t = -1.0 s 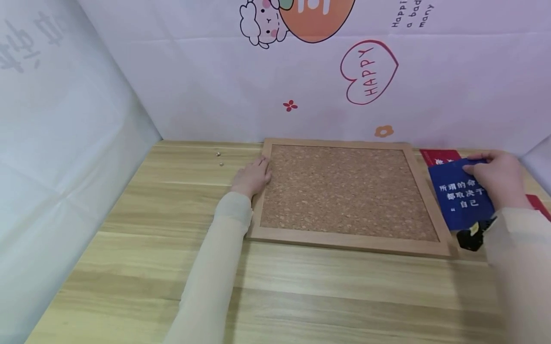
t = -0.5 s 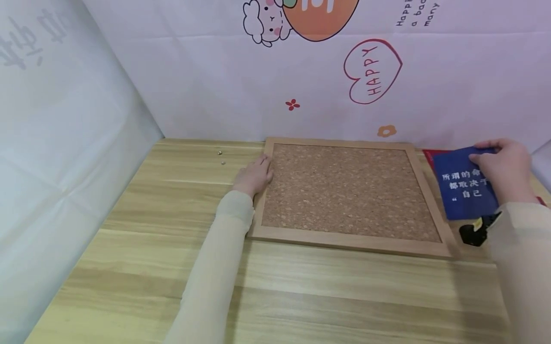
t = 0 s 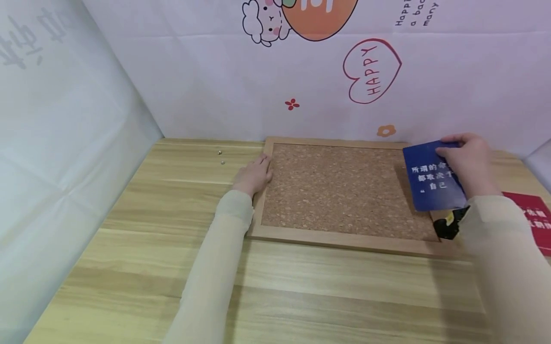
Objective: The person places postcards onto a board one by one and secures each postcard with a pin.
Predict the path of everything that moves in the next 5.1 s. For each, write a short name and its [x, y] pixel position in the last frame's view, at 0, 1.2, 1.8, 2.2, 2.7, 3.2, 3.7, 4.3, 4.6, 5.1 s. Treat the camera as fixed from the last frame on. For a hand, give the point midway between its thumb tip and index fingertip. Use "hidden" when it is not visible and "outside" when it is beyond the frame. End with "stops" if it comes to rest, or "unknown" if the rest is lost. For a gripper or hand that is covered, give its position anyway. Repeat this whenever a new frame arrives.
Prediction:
blue postcard with white text: [435, 176] [359, 175] [334, 180] [320, 185] [309, 189] [302, 192] [295, 195] [290, 197] stops
right hand: [443, 143] [372, 150] [345, 155] [331, 161] [322, 168] [316, 175] [309, 181] [305, 184] stops

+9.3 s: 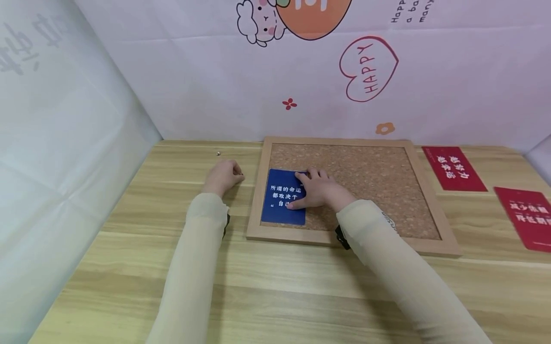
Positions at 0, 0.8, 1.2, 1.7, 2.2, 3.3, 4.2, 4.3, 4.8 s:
left hand: [247, 176] [247, 176] [247, 177] [255, 172] [270, 168] [287, 167] [296, 170] [296, 170] [293, 168]

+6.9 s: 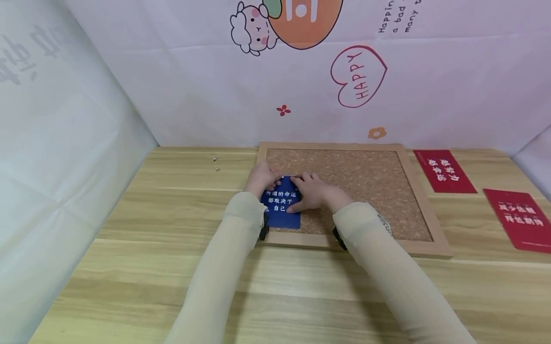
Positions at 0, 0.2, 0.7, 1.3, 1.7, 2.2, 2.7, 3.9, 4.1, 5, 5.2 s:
left hand: [287, 177] [287, 178] [286, 179] [286, 179] [286, 179] [286, 179] [286, 179] [285, 179] [281, 175] [275, 171] [274, 171]

